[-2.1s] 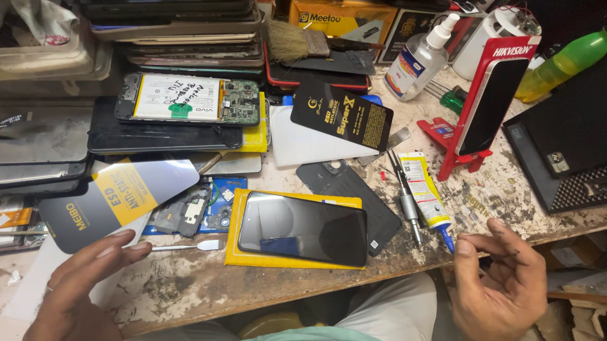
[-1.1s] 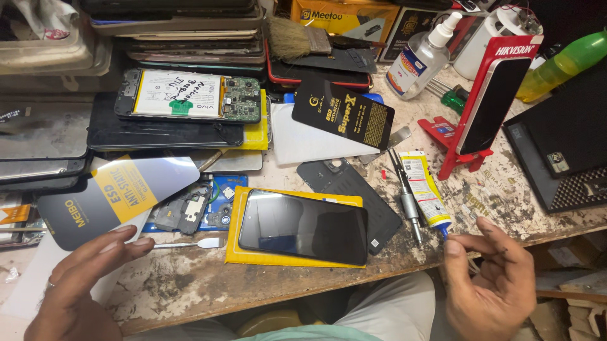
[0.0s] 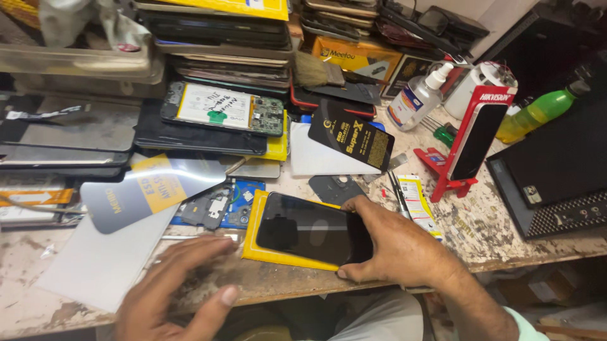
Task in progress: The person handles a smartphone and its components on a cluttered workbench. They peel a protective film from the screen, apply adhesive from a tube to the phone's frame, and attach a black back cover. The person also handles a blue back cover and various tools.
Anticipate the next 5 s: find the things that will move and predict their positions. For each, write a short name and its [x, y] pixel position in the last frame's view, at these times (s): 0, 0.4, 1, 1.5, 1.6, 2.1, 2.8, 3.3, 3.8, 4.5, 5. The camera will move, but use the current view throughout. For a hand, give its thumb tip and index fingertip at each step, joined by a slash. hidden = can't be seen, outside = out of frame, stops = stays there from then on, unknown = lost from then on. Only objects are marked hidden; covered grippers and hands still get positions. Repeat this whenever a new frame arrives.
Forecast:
blue smartphone: [316, 232] [322, 223] [311, 232] [318, 246] [318, 246] [315, 252] [312, 249] [311, 261] [291, 277] [283, 284] [282, 284]
left hand: [226, 289]/[222, 243] [256, 251]/[225, 200] [287, 249]/[287, 215] [291, 258]/[294, 218] [288, 258]/[293, 220] [285, 267]/[293, 229] [286, 263]/[296, 229] [282, 272]/[295, 237] [270, 246]/[279, 211] [270, 244]/[283, 216] [269, 241]/[286, 216]
right hand: [341, 277]/[344, 204] [339, 276]/[350, 206] [322, 266]/[326, 216] [346, 250]/[343, 215] [344, 255]/[346, 215] [333, 267]/[347, 226] [364, 232]/[358, 216] [356, 248]/[353, 231] [334, 270]/[327, 267] [319, 278]/[317, 278] [316, 277]/[311, 276]

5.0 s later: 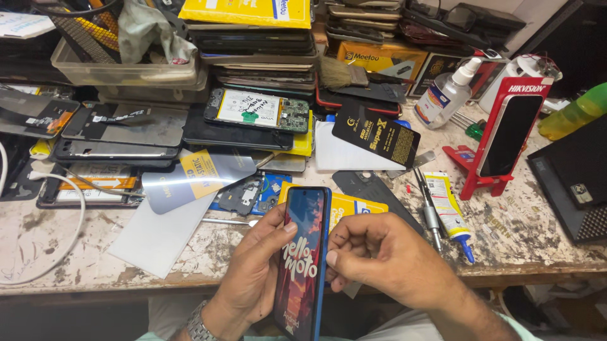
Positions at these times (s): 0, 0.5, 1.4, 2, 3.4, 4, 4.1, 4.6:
blue smartphone: [302, 264] [302, 264] [297, 260] [300, 262] [314, 229] [310, 232] [310, 232] [266, 240]
left hand: [291, 225]/[308, 205] [289, 227]/[303, 206] [284, 224]/[297, 199] [288, 227]/[297, 201] [300, 217]/[296, 174] [293, 211]/[296, 188] [292, 210]/[296, 185] [246, 224]/[244, 202]
right hand: [333, 260]/[330, 260] [322, 261]/[314, 260] [330, 254]/[321, 255] [335, 256]/[330, 260] [333, 260]/[335, 237] [329, 266]/[331, 239] [328, 267]/[330, 239] [423, 225]/[425, 217]

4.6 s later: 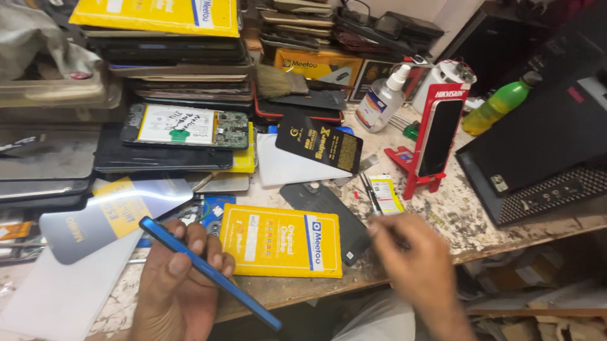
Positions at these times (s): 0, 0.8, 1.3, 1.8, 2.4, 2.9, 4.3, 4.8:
blue smartphone: [211, 273] [243, 266] [239, 278] [217, 304] [226, 302] [232, 302] [255, 282] [258, 282]
black Super X card: [319, 143] [313, 147] [306, 173] stops
thin metal pry blade: [361, 167] hidden hidden [250, 315] [251, 319] [259, 307] [287, 279] [290, 280]
left hand: [183, 260]/[181, 232] [219, 242]/[228, 204] [216, 258]/[218, 226] [197, 310]/[215, 248] [214, 309]/[221, 248] [225, 303]/[228, 244] [258, 271]/[235, 213] [267, 273]/[238, 214]
right hand: [373, 231]/[373, 222] [353, 177]/[345, 167] [347, 174]/[346, 158] [263, 314]/[267, 304] [273, 318]/[276, 308] [271, 310]/[273, 303] [298, 285]/[303, 284] [302, 291]/[306, 281]

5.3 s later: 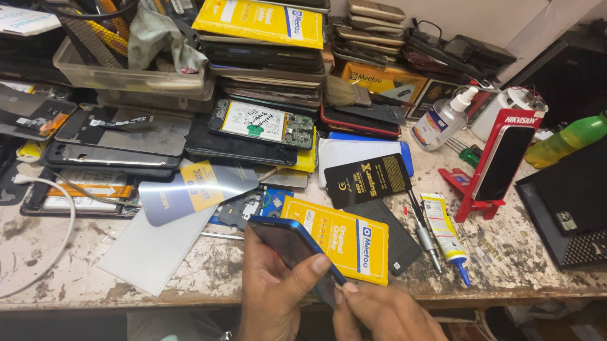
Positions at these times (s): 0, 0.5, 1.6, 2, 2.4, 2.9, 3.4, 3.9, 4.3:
blue smartphone: [308, 263] [312, 274] [298, 247] [304, 237] [305, 242] [311, 247] [309, 249] [302, 248] [297, 250]
left hand: [326, 260]/[290, 209] [318, 265]/[297, 208] [288, 216]/[282, 201] [306, 212]/[290, 194] [306, 215]/[293, 193] [304, 221]/[294, 197] [300, 224]/[288, 197] [289, 219]/[283, 196] [289, 223]/[280, 197]
right hand: [340, 294]/[351, 294] [335, 277]/[340, 263] [382, 202]/[387, 184] [343, 268]/[340, 246] [342, 270]/[342, 241] [329, 267]/[342, 250] [326, 260]/[338, 250] [326, 266]/[338, 259] [324, 275]/[337, 244]

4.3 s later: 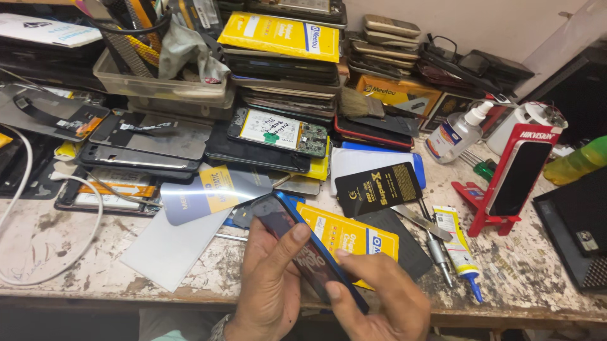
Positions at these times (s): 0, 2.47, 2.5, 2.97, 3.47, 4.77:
blue smartphone: [307, 256] hidden hidden hidden [317, 211] [241, 240]

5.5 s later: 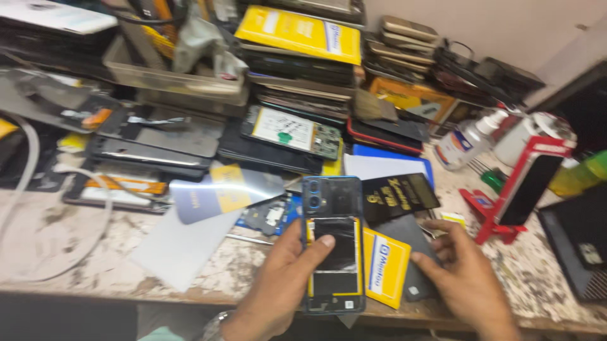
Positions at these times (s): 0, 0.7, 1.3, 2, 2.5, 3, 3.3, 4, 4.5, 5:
blue smartphone: [334, 244] [281, 226] [96, 252] [181, 257] [296, 272] [326, 278] [320, 282] [320, 286] [332, 285] [353, 282]
yellow and white glue tube with blue cap: [451, 222] [451, 222] [451, 222] [451, 222] [473, 248] [446, 283] [394, 277] [391, 287] [410, 290] [555, 281]
black phone back cover: [415, 251] [385, 212] [383, 215] [379, 221] stops
left hand: [329, 239]/[338, 222] [271, 229]/[278, 198] [83, 256]/[80, 221] [198, 249]/[169, 206] [290, 270]/[276, 214] [347, 298]/[342, 260] [335, 298]/[332, 281] [330, 304]/[327, 291] [345, 302]/[341, 294] [359, 272]/[363, 287]
right hand: [413, 257]/[426, 226] [416, 201]/[413, 190] [328, 210]/[322, 192] [516, 211]/[517, 199] [471, 272]/[489, 253] [448, 275]/[425, 264] [399, 272]/[380, 262] [416, 270]/[393, 267] [418, 279]/[396, 278] [564, 268]/[498, 270]

